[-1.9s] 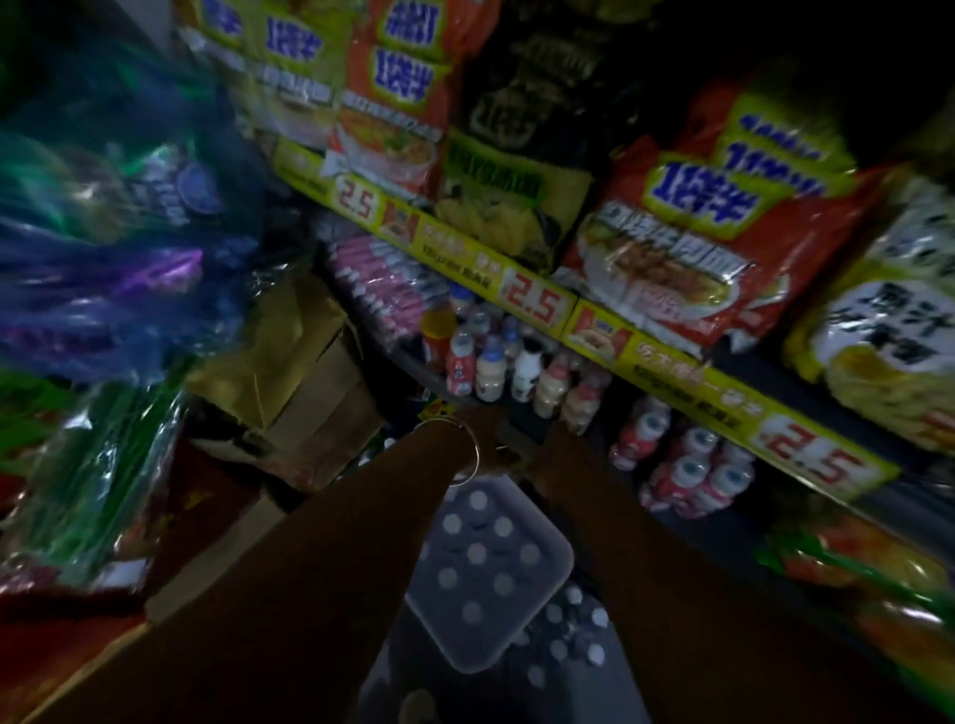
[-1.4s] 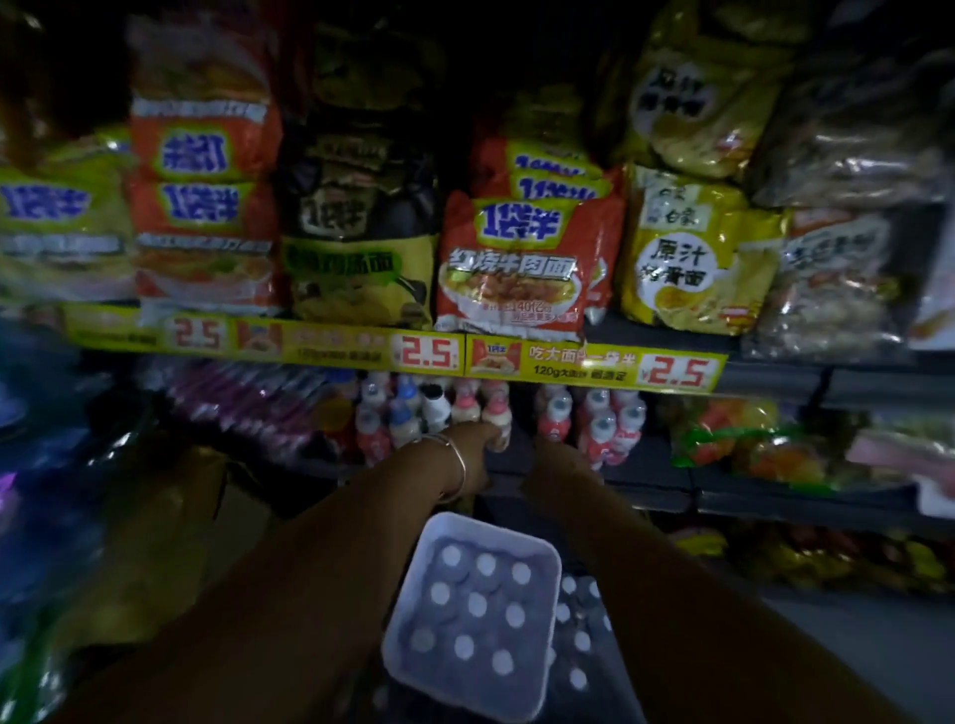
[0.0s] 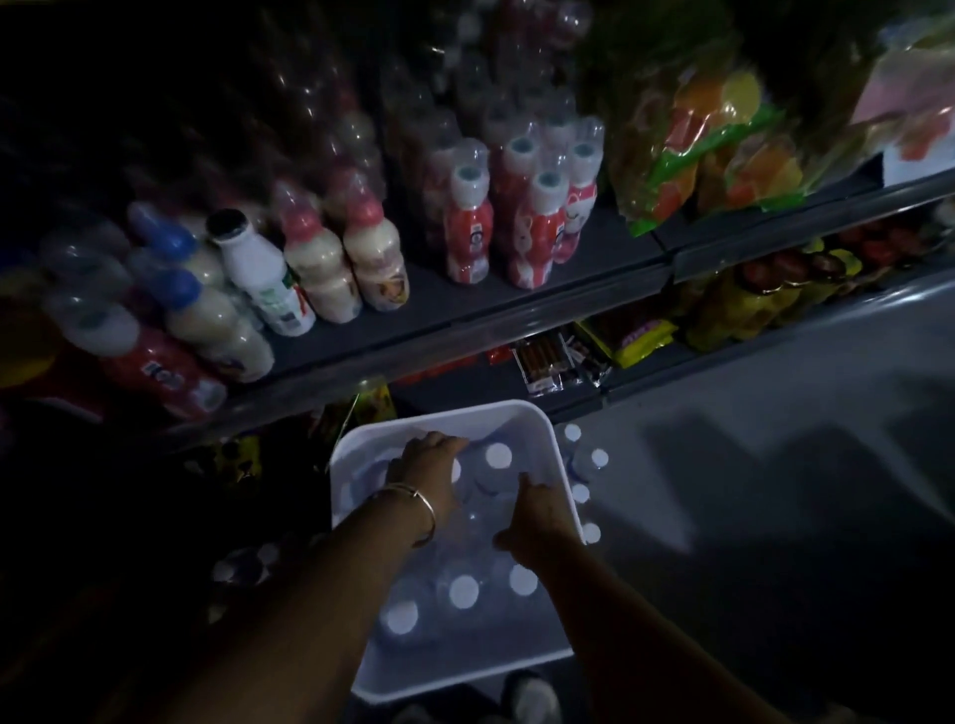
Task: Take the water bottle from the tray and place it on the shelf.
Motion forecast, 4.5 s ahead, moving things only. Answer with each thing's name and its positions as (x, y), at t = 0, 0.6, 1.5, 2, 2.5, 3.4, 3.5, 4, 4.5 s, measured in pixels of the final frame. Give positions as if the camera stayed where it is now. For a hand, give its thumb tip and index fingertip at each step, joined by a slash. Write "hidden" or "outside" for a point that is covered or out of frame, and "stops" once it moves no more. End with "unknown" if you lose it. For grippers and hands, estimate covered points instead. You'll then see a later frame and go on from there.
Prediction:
blue-label water bottle: (507, 519) (502, 520) (825, 297) hidden hidden hidden hidden hidden hidden
left hand: (463, 487)/(467, 431) (449, 486)/(461, 433) (593, 368)/(591, 261) unknown
right hand: (497, 524)/(521, 480) (500, 521)/(511, 485) (750, 169)/(772, 133) unknown

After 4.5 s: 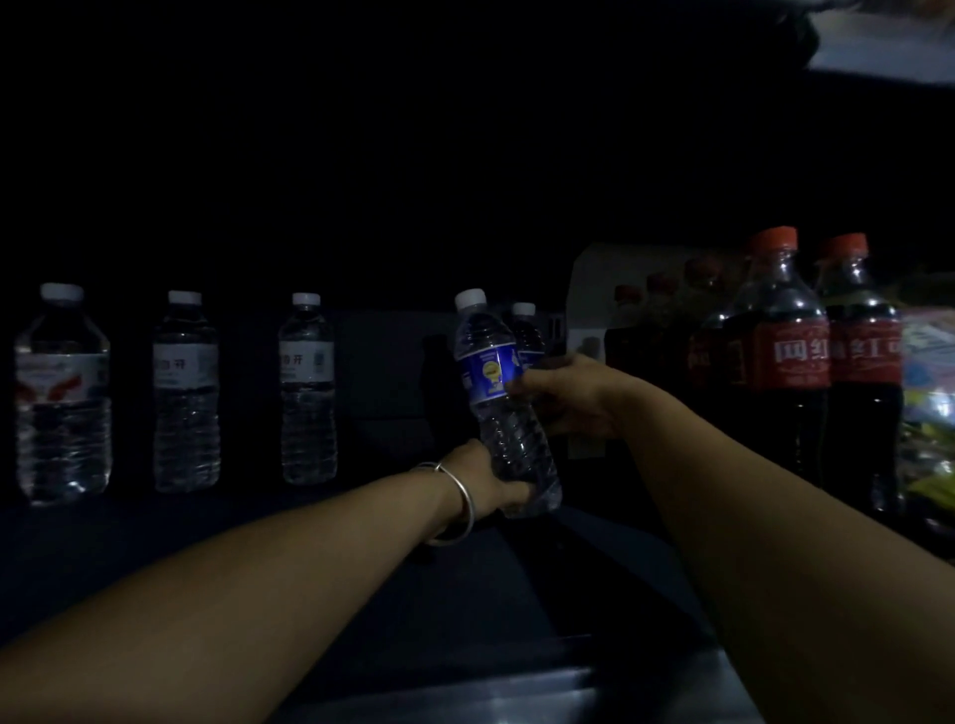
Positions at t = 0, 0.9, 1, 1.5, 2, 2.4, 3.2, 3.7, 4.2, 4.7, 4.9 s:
blue-label water bottle: (504, 406) (480, 399) (481, 399) (480, 393) (477, 389) (473, 389) (465, 388) stops
left hand: (538, 488)/(528, 469) (494, 480)/(459, 436) (495, 477)/(455, 428) (470, 476)/(448, 449) (457, 478)/(464, 470) (455, 477)/(460, 473) unknown
right hand: (502, 395)/(503, 391) (477, 419)/(476, 402) (461, 420)/(473, 409) (464, 424)/(478, 410) (493, 393)/(483, 397) (487, 408)/(501, 399) unknown

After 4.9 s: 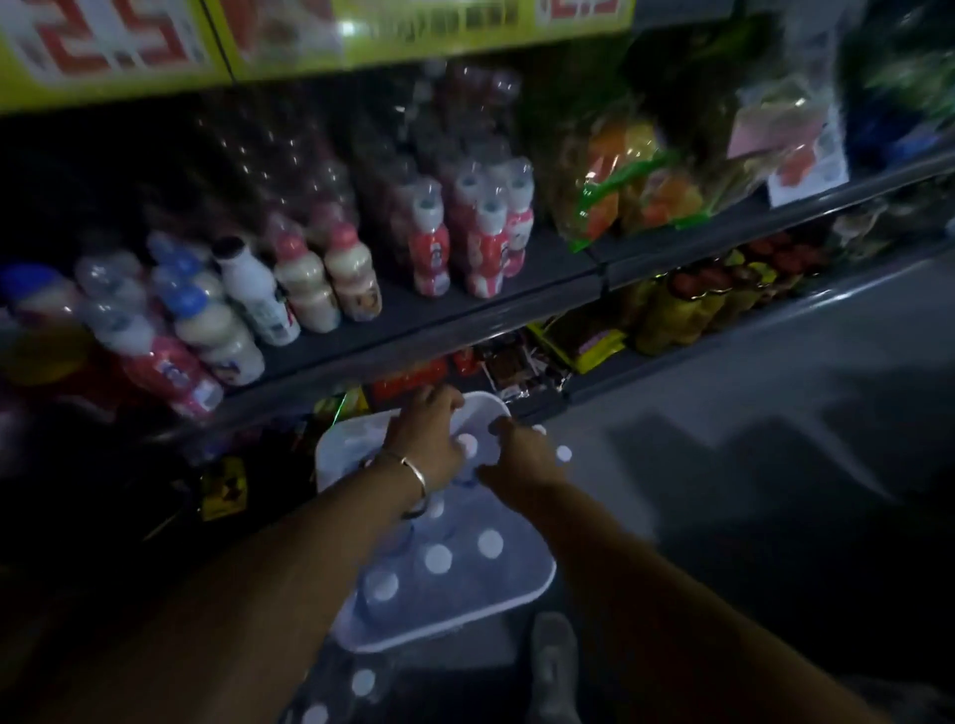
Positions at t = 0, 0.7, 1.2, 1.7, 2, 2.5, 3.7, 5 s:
blue-label water bottle: (467, 457) (459, 458) (467, 409) hidden hidden hidden hidden hidden
left hand: (457, 438)/(458, 401) (429, 465)/(421, 434) (451, 451)/(435, 387) unknown
right hand: (484, 462)/(494, 427) (445, 460)/(463, 445) (454, 417)/(471, 396) unknown

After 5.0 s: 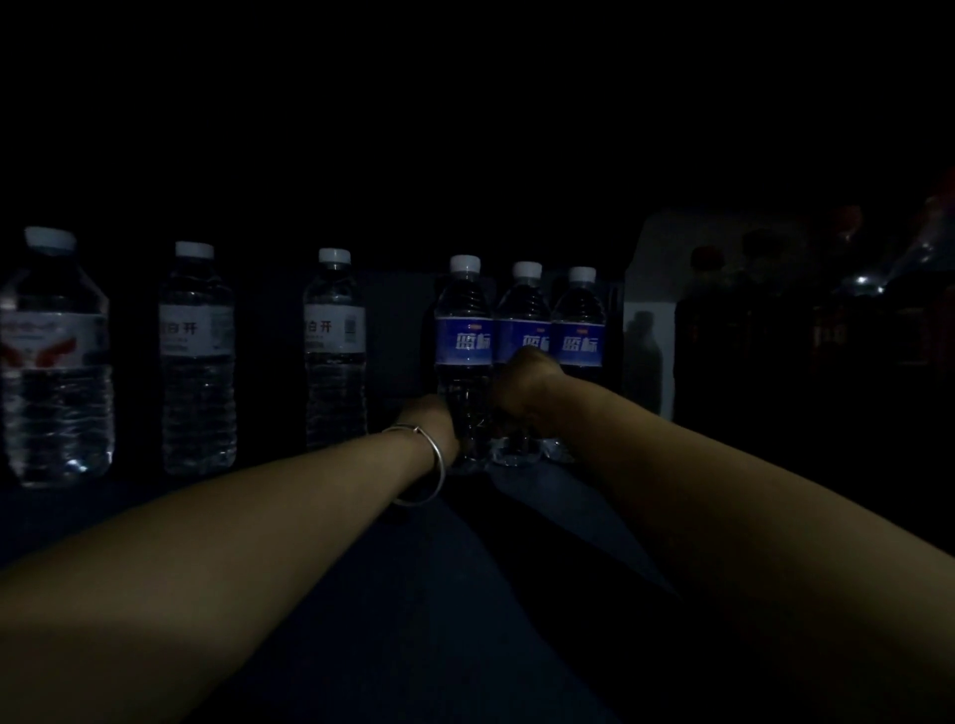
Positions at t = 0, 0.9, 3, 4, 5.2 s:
blue-label water bottle: (466, 364) (441, 344) stops
right hand: (491, 393)/(493, 386) (500, 414)/(492, 396) unknown

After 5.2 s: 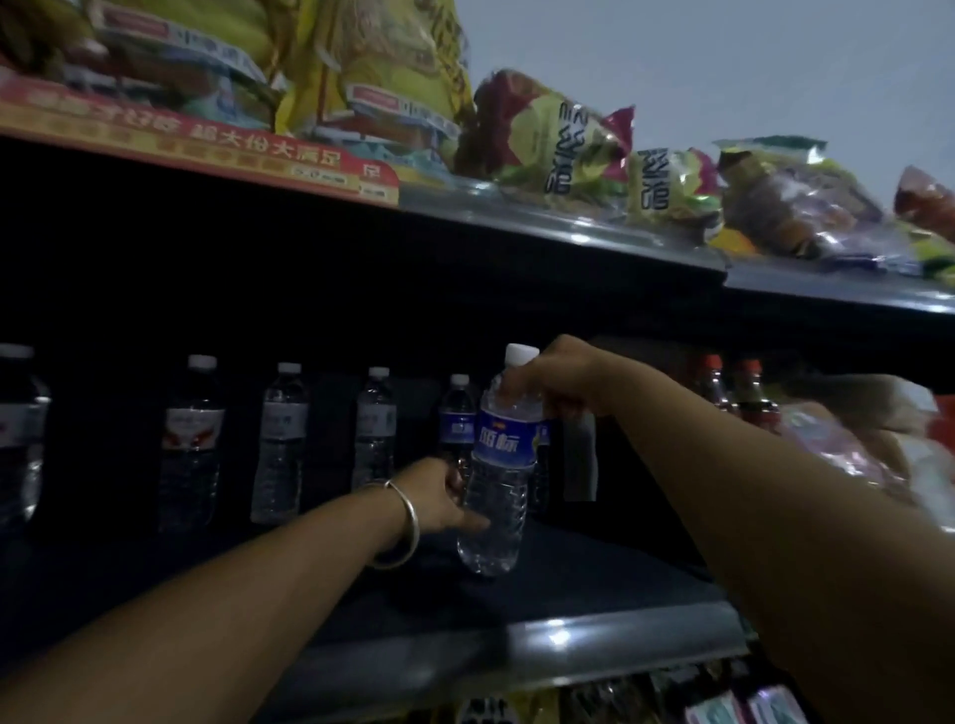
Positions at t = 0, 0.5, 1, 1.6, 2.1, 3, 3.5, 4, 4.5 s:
blue-label water bottle: (503, 460) (476, 457) (473, 451) (469, 450) (471, 450) hidden hidden hidden hidden
left hand: (487, 521)/(476, 498) (476, 516)/(461, 500) (475, 506)/(459, 499) (460, 497)/(445, 496) (465, 504)/(453, 498) outside outside unknown
right hand: (501, 401)/(529, 392) (476, 396)/(487, 404) (466, 454)/(473, 443) (466, 451)/(478, 442) (483, 453)/(492, 443) outside unknown

